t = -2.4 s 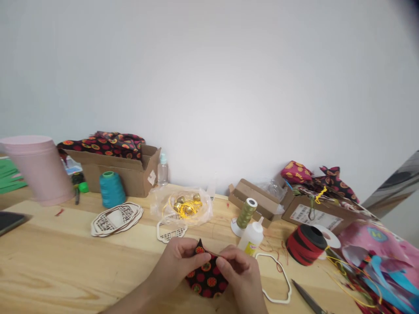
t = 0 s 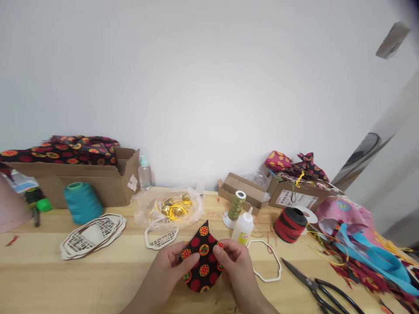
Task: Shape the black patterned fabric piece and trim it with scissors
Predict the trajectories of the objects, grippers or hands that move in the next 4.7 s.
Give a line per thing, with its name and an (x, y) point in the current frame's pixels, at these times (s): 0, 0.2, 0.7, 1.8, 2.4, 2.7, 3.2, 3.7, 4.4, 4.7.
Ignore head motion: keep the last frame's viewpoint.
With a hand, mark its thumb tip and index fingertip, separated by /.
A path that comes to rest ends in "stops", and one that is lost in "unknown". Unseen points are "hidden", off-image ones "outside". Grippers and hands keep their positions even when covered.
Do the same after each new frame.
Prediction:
black patterned fabric piece: (202, 260) (201, 262) (201, 269) (205, 277) (207, 263) (207, 270) (201, 280) (205, 284) (198, 289) (203, 284)
left hand: (201, 252)/(205, 250) (198, 253)/(200, 266) (197, 252)/(199, 269) (202, 258)/(211, 256) (200, 255)/(210, 256) (204, 266)/(210, 259) (198, 254)/(191, 272) (202, 261)/(195, 279) (200, 256)/(194, 272) (199, 259)/(202, 266)
right hand: (214, 248)/(212, 250) (212, 249)/(210, 258) (210, 253)/(210, 257) (207, 254)/(206, 258) (209, 256)/(206, 259) (205, 261)/(204, 261) (201, 269)/(197, 272) (203, 262)/(205, 267) (207, 262)/(199, 259) (210, 253)/(202, 255)

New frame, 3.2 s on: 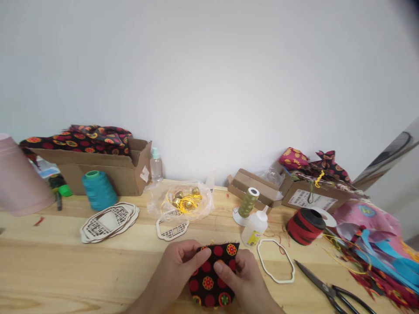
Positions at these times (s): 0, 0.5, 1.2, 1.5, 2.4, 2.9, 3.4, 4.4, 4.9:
black patterned fabric piece: (213, 275) (217, 279) (211, 284) (216, 279) (215, 274) (215, 277) (211, 277) (215, 258) (221, 277)
left hand: (211, 249)/(203, 266) (214, 256)/(207, 273) (213, 251)/(206, 266) (212, 254)/(214, 261) (213, 249)/(208, 265) (214, 249)/(203, 269) (211, 245)/(204, 262) (209, 261)/(218, 263) (217, 258)/(224, 260)
right hand: (215, 265)/(210, 267) (215, 257)/(217, 262) (220, 258)/(211, 253) (224, 250)/(214, 250) (218, 254)/(216, 257) (219, 248)/(218, 261) (221, 252)/(212, 248) (221, 262)/(218, 259) (220, 254)/(223, 263)

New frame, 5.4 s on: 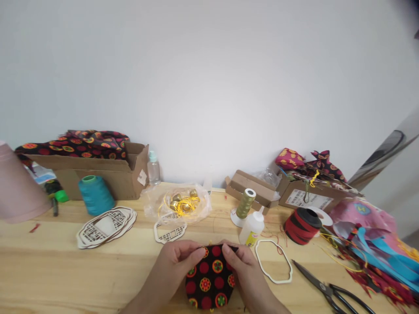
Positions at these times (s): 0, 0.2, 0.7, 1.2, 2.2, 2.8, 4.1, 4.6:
black patterned fabric piece: (210, 277) (206, 282) (212, 278) (211, 276) (213, 256) (212, 248) (212, 245) (215, 251)
left hand: (208, 249)/(212, 254) (210, 252)/(205, 259) (211, 256)/(214, 255) (208, 245)/(206, 268) (213, 258)/(213, 240) (211, 257)/(213, 238) (209, 254)/(209, 238) (213, 260)/(215, 239)
right hand: (222, 245)/(218, 260) (215, 252)/(212, 265) (221, 246)/(218, 258) (218, 245)/(217, 259) (224, 239)/(225, 261) (222, 251)/(220, 249) (225, 246)/(223, 253) (230, 241)/(227, 248)

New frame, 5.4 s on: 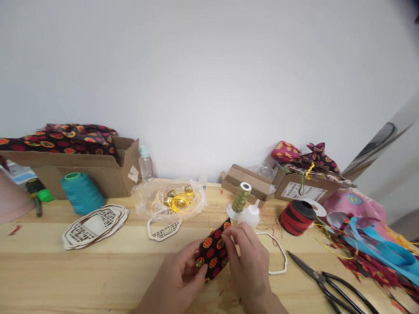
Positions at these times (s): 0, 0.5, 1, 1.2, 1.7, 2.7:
black patterned fabric piece: (213, 251) (198, 228) (208, 238) (209, 236) (203, 232) (202, 254)
left hand: (208, 263)/(214, 240) (195, 235)/(192, 220) (206, 251)/(204, 234) (204, 245)/(200, 228) (198, 239)/(196, 222) (203, 249)/(206, 226)
right hand: (227, 233)/(225, 239) (224, 268)/(225, 286) (215, 243)/(211, 249) (233, 234)/(230, 245) (219, 237)/(219, 230) (220, 243)/(218, 236)

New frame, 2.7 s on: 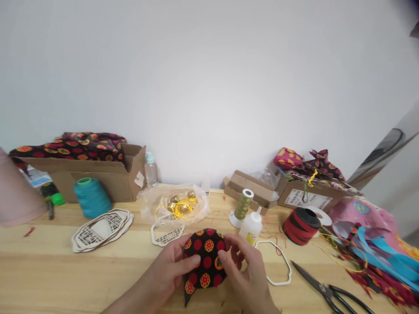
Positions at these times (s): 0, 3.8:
black scissors: (323, 290) (237, 246)
left hand: (206, 255)/(210, 232) (218, 258)/(216, 256)
right hand: (223, 250)/(221, 242) (224, 264)/(225, 242)

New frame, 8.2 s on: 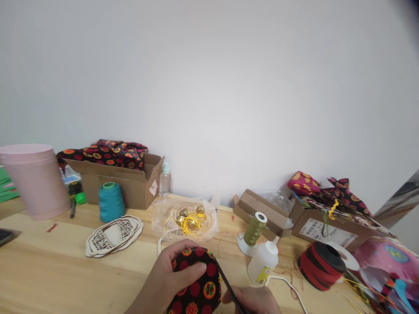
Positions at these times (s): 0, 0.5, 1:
black patterned fabric piece: (196, 284) (195, 284) (189, 293)
left hand: (207, 260)/(200, 252) (207, 262)/(199, 251) (204, 278)/(198, 259)

